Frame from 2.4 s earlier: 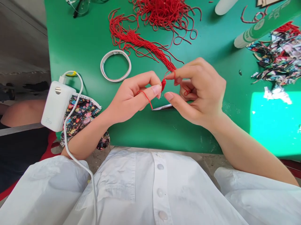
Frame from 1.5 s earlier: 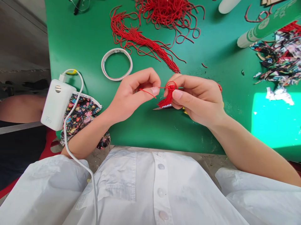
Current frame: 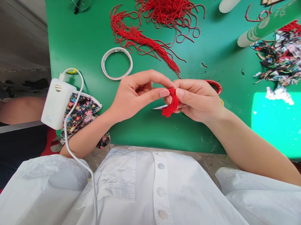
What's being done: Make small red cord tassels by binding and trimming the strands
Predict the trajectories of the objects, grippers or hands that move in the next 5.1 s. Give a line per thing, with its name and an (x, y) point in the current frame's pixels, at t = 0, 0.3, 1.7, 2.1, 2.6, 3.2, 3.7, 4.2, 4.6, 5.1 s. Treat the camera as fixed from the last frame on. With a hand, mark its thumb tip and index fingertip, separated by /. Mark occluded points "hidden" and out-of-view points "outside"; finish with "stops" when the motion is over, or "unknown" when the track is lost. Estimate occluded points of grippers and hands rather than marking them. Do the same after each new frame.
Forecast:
small red cord tassel: (172, 103) (173, 105) (164, 99) (164, 99) (166, 97) (164, 96) (163, 95) (163, 92) (163, 88) (174, 111)
left hand: (174, 93)/(170, 89) (174, 94)/(169, 95) (175, 88)/(162, 92) (174, 87)/(162, 92) (171, 89)/(162, 93) (170, 88)/(160, 93) (171, 87)/(160, 91) (170, 86)/(159, 89) (167, 83)/(158, 85) (173, 109)/(172, 108)
right hand: (175, 91)/(172, 102) (175, 95)/(170, 105) (170, 88)/(172, 95) (165, 93)/(171, 94) (170, 85)/(177, 98) (172, 88)/(172, 93) (169, 117)/(187, 120) (170, 89)/(169, 94) (172, 117)/(181, 118) (173, 101)/(169, 110)

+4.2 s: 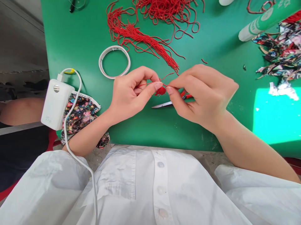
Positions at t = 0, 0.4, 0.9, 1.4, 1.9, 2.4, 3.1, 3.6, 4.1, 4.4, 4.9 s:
small red cord tassel: (161, 91) (160, 87) (172, 109) (171, 111) (168, 96) (164, 93) (163, 93) (161, 93) (160, 91) (162, 93) (169, 96)
left hand: (168, 84)/(157, 88) (164, 81)/(156, 83) (171, 108)/(170, 106) (169, 106)/(169, 105) (166, 91)/(169, 92) (168, 88)/(169, 90) (166, 85)/(162, 91) (160, 87)/(153, 97) (159, 86)/(151, 98) (162, 89)/(155, 99) (167, 94)/(169, 94)
right hand: (168, 87)/(167, 92) (170, 115)/(180, 117) (171, 100)/(167, 109) (173, 98)/(179, 107) (173, 90)/(181, 99) (169, 91)/(174, 97) (179, 87)/(182, 95) (179, 92)/(183, 101) (182, 91)/(191, 102) (181, 86)/(191, 97) (173, 84)/(179, 88)

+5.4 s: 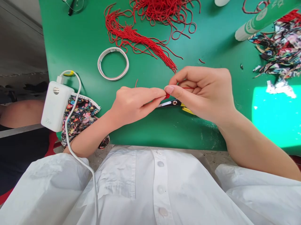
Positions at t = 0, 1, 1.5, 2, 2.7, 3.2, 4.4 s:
small red cord tassel: (167, 95) (158, 92) (156, 96) (155, 97) (158, 103) (161, 108) (156, 97)
left hand: (163, 94)/(165, 95) (149, 63)/(135, 96) (148, 80)/(156, 50) (160, 77)/(158, 72) (167, 96)/(159, 96) (177, 98)/(163, 106) (167, 86)/(159, 85)
right hand: (165, 88)/(172, 93) (166, 86)/(170, 91) (159, 96)/(161, 98) (160, 99)/(168, 101) (165, 96)/(174, 103) (169, 69)/(177, 80) (168, 88)/(168, 89)

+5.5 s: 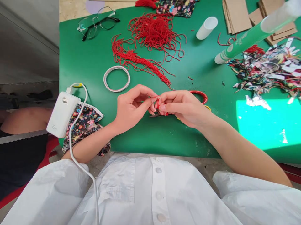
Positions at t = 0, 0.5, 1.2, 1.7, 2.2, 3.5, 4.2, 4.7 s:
small red cord tassel: (162, 109) (166, 114) (160, 109) (157, 116) (158, 109) (149, 98) (151, 93) (158, 92)
left hand: (156, 99)/(157, 98) (159, 102)/(160, 101) (160, 101)/(157, 101) (160, 102)/(158, 101) (160, 102)/(157, 101) (147, 81)/(140, 85) (139, 80)/(137, 76) (140, 80)/(134, 79)
right hand: (157, 107)/(160, 108) (156, 107)/(158, 104) (159, 104)/(161, 105) (159, 102)/(155, 102) (162, 100)/(164, 106) (172, 90)/(180, 101) (199, 69)/(200, 86) (228, 53)/(216, 80)

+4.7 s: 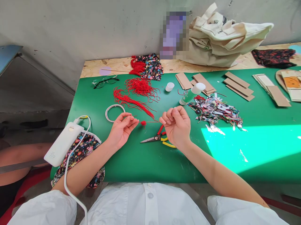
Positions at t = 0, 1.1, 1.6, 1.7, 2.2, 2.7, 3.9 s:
small red cord tassel: (143, 123) (155, 129) hidden hidden hidden hidden (151, 122)
left hand: (132, 115)/(128, 114) (155, 111)/(154, 110) (158, 117)/(155, 115) (157, 118)/(153, 117) (158, 122)/(156, 126) (157, 120)/(152, 126) (151, 116)/(151, 122)
right hand: (173, 106)/(175, 118) (154, 122)/(155, 130) (156, 118)/(154, 123) (157, 118)/(154, 123) (158, 119)/(154, 122) (157, 120)/(154, 118) (154, 122)/(159, 130)

